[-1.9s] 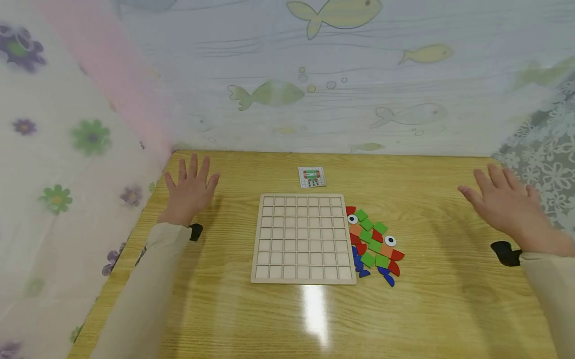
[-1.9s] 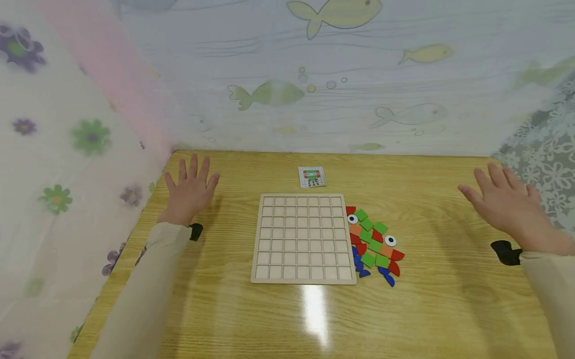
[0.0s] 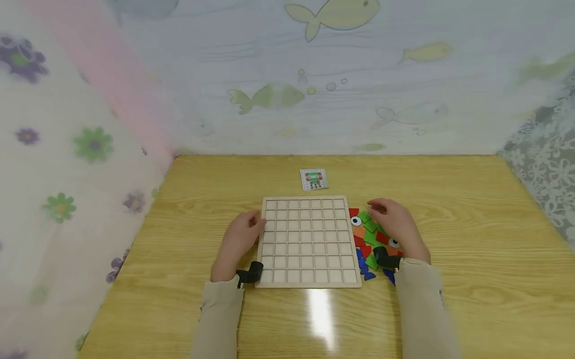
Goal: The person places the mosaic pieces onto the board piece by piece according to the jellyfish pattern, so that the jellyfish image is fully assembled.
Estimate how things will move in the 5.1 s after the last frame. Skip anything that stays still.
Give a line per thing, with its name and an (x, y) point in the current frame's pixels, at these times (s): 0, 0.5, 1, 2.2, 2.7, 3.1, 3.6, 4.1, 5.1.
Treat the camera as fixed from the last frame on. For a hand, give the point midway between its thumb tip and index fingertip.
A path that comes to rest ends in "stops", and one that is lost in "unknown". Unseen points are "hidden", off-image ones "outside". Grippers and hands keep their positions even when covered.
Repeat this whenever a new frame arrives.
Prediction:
red quarter-circle mosaic piece: (354, 212) (354, 212) (355, 213) (323, 204) (289, 212) (283, 212) stops
right hand: (365, 206) (351, 210) (352, 212) (316, 202) (288, 209) (283, 209) (282, 212) (289, 210) (359, 213)

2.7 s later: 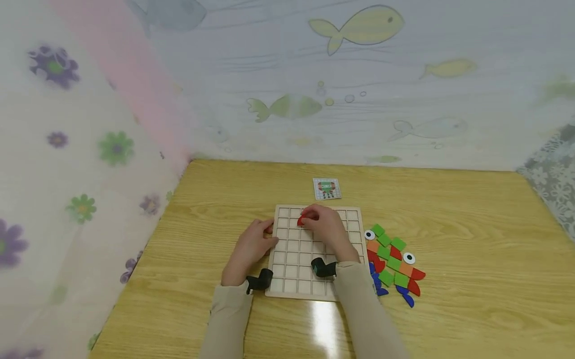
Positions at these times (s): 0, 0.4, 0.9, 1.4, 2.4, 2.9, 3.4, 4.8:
green square mosaic piece: (378, 230) (378, 230) (378, 230) (378, 230) (378, 230) (379, 227) (378, 222) (308, 220)
right hand: (300, 217) (295, 218) (294, 220) (302, 219) (372, 225) (375, 226) (372, 219) (309, 217)

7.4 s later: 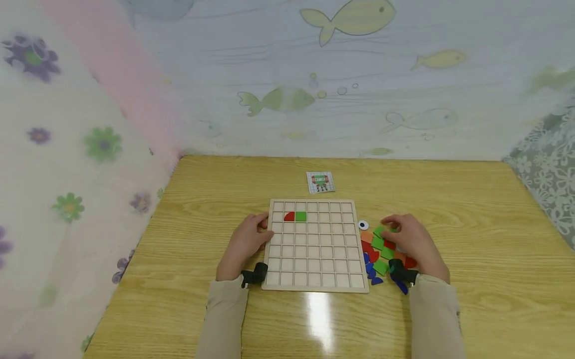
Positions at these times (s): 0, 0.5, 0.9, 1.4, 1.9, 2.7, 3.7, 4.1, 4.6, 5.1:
green square mosaic piece: (380, 231) (380, 231) (370, 225) (352, 225) (333, 218) (315, 216) stops
right hand: (378, 227) (375, 230) (365, 223) (348, 220) (332, 215) (315, 212) (312, 215) (319, 212) (342, 216) (374, 216)

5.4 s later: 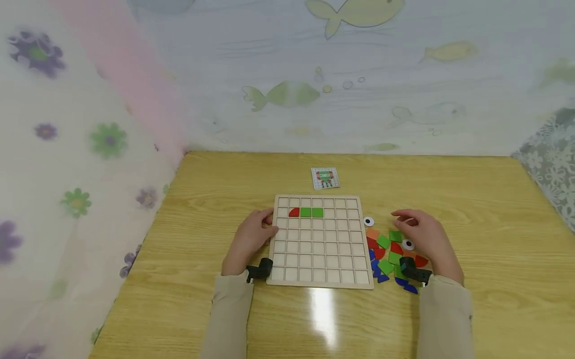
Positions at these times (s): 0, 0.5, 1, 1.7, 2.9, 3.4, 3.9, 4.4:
green square mosaic piece: (395, 236) (395, 236) (397, 231) (368, 221) (332, 213) stops
right hand: (390, 219) (392, 234) (389, 229) (366, 216) (332, 209) (329, 210) (331, 207) (341, 213)

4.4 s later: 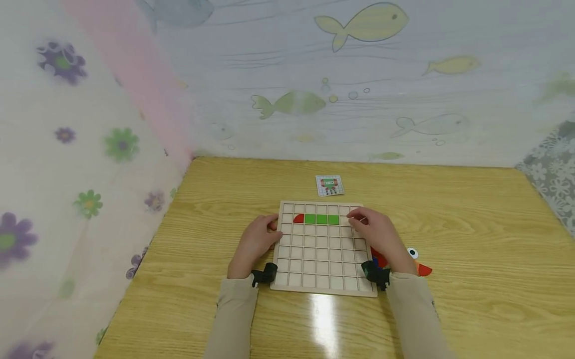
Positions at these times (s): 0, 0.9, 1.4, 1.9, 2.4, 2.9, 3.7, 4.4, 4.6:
red quarter-circle mosaic piece: (399, 256) (399, 256) (399, 256) (401, 254) (401, 253) (397, 243) (364, 228) (351, 220) (350, 219)
right hand: (345, 219) (383, 246) (395, 254) (398, 253) (397, 252) (390, 241) (358, 225) (347, 216) (346, 214)

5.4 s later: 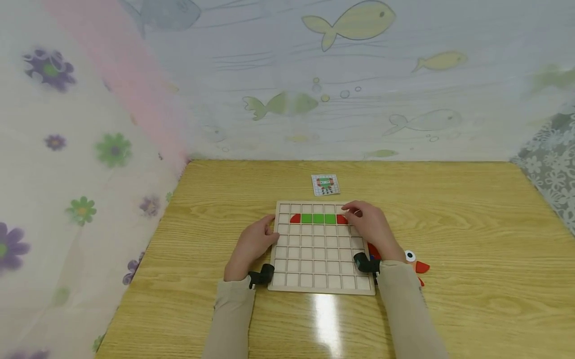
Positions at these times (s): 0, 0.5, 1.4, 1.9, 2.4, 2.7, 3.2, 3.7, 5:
orange square mosaic piece: (372, 239) (372, 239) (371, 239) (372, 238) (373, 241) (376, 237) (350, 227) (327, 227) (294, 228)
right hand: (341, 212) (352, 214) (367, 237) (367, 239) (367, 239) (367, 237) (341, 227) (323, 222) (293, 226)

